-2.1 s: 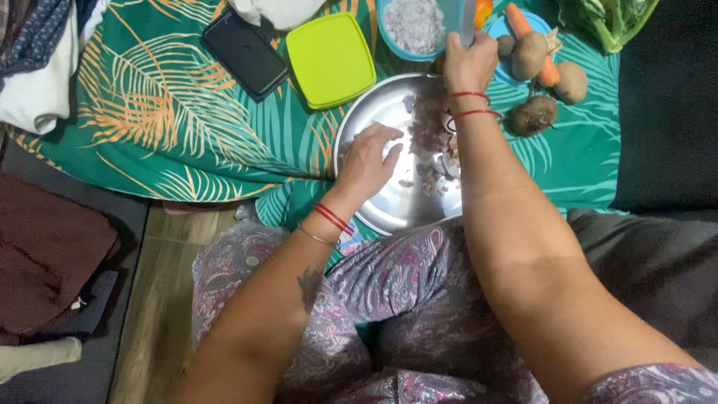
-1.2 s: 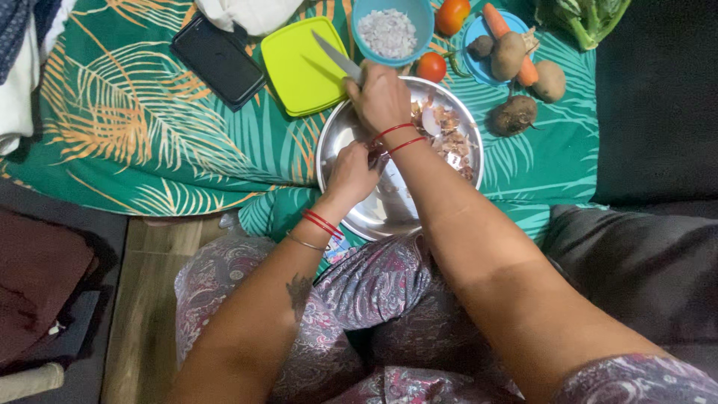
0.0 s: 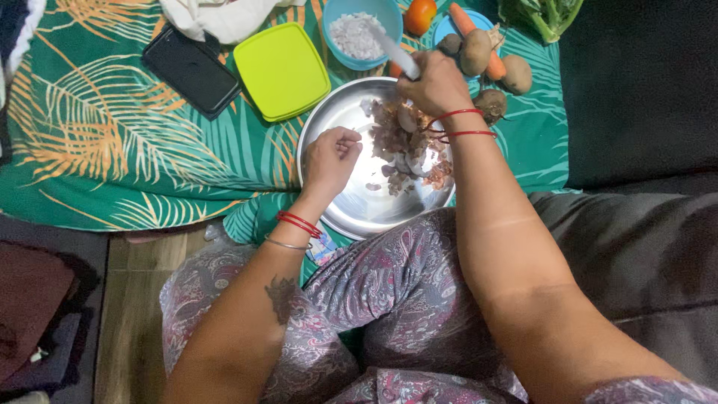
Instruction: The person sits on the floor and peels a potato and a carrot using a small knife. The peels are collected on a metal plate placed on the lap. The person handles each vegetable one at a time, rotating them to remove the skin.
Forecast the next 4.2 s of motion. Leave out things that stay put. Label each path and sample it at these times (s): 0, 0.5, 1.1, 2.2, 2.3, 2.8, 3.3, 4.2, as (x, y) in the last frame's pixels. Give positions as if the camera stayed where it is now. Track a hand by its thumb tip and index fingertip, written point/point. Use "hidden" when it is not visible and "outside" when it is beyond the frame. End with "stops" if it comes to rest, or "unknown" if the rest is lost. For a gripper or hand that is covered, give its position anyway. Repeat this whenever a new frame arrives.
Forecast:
small kitchen knife: (402, 58) (474, 23) (348, 84) (339, 87) (335, 87) (328, 96) (326, 101) (335, 103)
potato: (476, 52) (471, 46) (345, 119) (327, 123) (325, 123) (322, 128) (327, 128) (332, 129)
left hand: (360, 145)/(356, 140) (359, 145)/(356, 140) (320, 105)/(341, 95) (318, 97)/(331, 105) (314, 96)/(329, 103) (314, 101)/(330, 110) (312, 99)/(330, 106) (321, 102)/(340, 110)
right hand: (401, 79)/(409, 67) (458, 61)/(484, 30) (346, 115)/(357, 88) (344, 106)/(351, 124) (341, 106)/(349, 128) (338, 112)/(349, 138) (333, 127)/(353, 128) (346, 116)/(358, 143)

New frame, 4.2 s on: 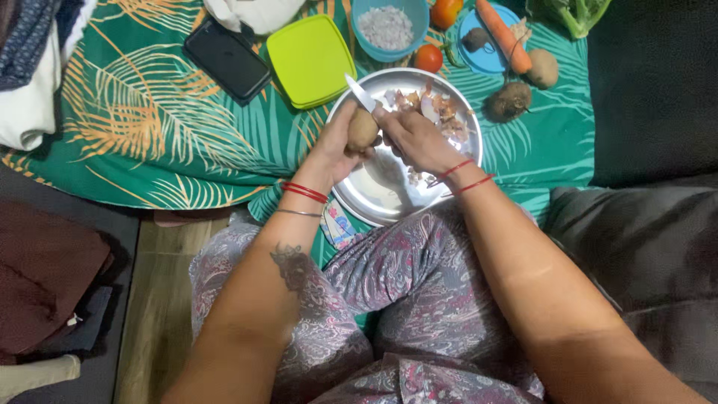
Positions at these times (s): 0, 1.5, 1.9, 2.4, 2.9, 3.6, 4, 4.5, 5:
small kitchen knife: (368, 102) (351, 121) (363, 105) (359, 100) (384, 92) (362, 101) (379, 97) (370, 108) (355, 107)
potato: (362, 128) (357, 117) (363, 117) (361, 114) (377, 118) (360, 132) (368, 119) (363, 124) (357, 120)
left hand: (352, 102)/(370, 111) (335, 98)/(357, 98) (343, 106)/(358, 104) (340, 106)/(358, 104) (375, 116)/(381, 105) (330, 94)/(370, 110) (356, 98)/(372, 97) (349, 104)/(372, 103) (343, 107)/(361, 96)
right hand: (379, 114)/(387, 142) (354, 138)/(380, 135) (360, 130)/(387, 126) (369, 117)/(386, 133) (388, 115)/(400, 126) (381, 110)/(384, 133) (364, 146)/(393, 110) (356, 147)/(386, 136) (354, 134)/(382, 132)

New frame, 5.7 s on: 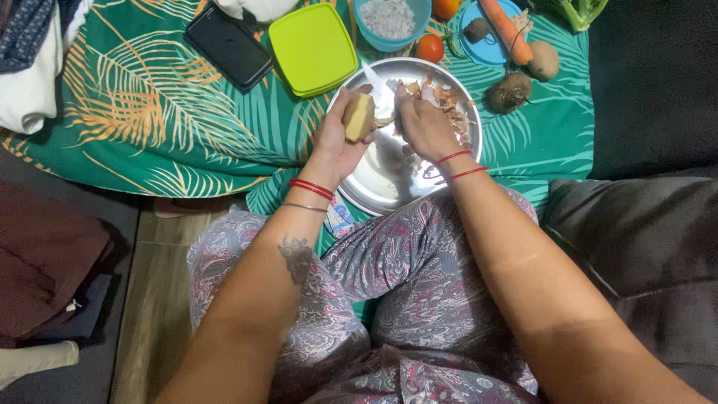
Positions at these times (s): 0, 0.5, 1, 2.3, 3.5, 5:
small kitchen knife: (380, 88) (377, 84) (366, 89) (355, 99) (377, 87) (352, 90)
right hand: (401, 88)/(402, 128) (378, 101)/(378, 115) (369, 110)/(384, 120) (366, 116)/(386, 123) (393, 88)/(393, 124) (355, 117)/(379, 124)

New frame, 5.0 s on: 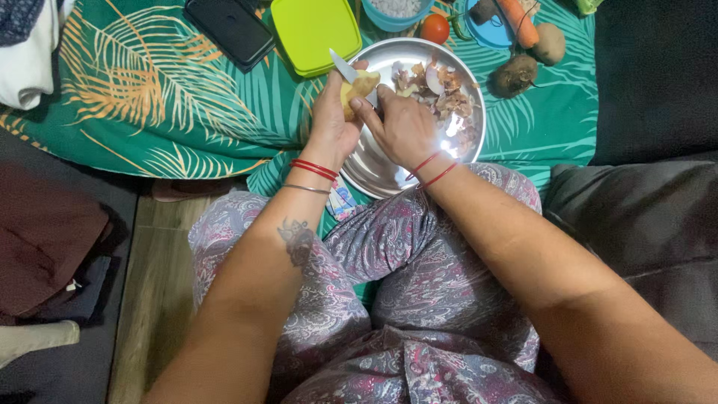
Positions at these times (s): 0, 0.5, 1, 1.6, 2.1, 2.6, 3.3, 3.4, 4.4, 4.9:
small kitchen knife: (353, 77) (353, 84) (350, 82) (346, 88) (381, 56) (363, 65) (346, 80) (344, 83) (380, 60) (372, 64)
potato: (356, 95) (356, 94) (353, 87) (354, 87) (356, 87) (354, 90) (352, 80) (353, 79) (350, 87) (355, 82)
right hand: (356, 105)/(381, 113) (349, 118)/(381, 108) (350, 106)/(381, 101) (353, 103)/(381, 121) (380, 77)/(386, 98) (373, 81)/(381, 100) (350, 104)/(379, 105) (350, 102)/(380, 104) (393, 70)/(394, 103) (351, 100)/(379, 97)

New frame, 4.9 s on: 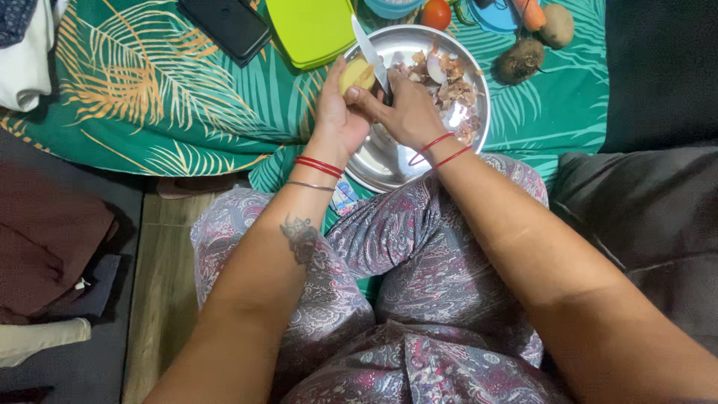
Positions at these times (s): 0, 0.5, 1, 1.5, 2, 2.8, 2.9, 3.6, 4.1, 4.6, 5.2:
small kitchen knife: (374, 58) (354, 74) (346, 77) (378, 51) (380, 50) (363, 62) (362, 64) (363, 53) (352, 54) (359, 61) (336, 89)
potato: (357, 77) (357, 81) (358, 77) (357, 80) (356, 82) (356, 93) (354, 93) (357, 75) (354, 75) (356, 87) (349, 80)
left hand: (338, 58)/(360, 59) (336, 60)/(361, 58) (337, 68)/(362, 60) (332, 64)/(358, 55) (333, 48)/(356, 60) (349, 59)/(364, 70) (346, 62)/(361, 69) (335, 43)/(359, 56) (332, 49)/(362, 46) (346, 54)/(363, 54) (328, 51)/(349, 49)
right hand: (352, 95)/(381, 92) (355, 92)/(380, 96) (349, 91)/(378, 97) (391, 66)/(392, 93) (375, 71)/(383, 72) (368, 80)/(380, 103) (368, 81)/(384, 103) (351, 91)/(384, 79) (362, 78)/(375, 100) (348, 108)/(376, 93) (349, 106)/(375, 117)

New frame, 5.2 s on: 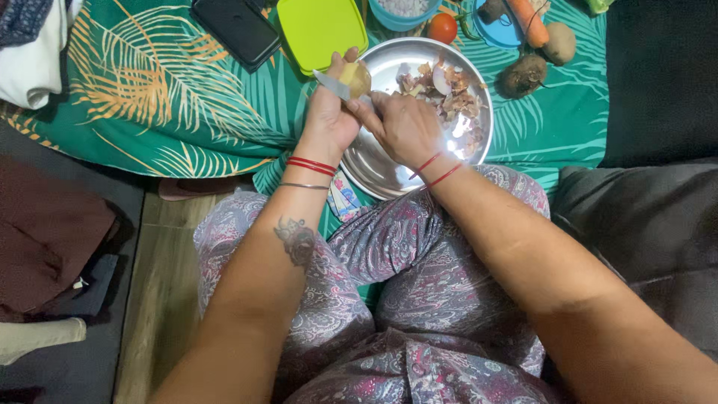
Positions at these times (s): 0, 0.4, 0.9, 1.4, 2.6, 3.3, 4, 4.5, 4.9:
small kitchen knife: (341, 91) (372, 55) (383, 48) (367, 53) (352, 60) (350, 72) (372, 48) (378, 53) (362, 59)
left hand: (333, 54)/(354, 52) (343, 56)/(357, 53) (347, 50)/(362, 48) (349, 49)/(368, 48) (332, 43)/(361, 42) (334, 49)/(356, 47) (327, 44)/(348, 46) (342, 48)/(372, 37) (332, 52)/(355, 50)
right hand: (354, 108)/(380, 119) (381, 77)/(390, 104) (375, 72)/(381, 88) (376, 71)/(380, 107) (363, 81)/(382, 104) (356, 95)/(381, 107) (390, 55)/(391, 95) (352, 97)/(377, 79) (347, 99)/(379, 97)

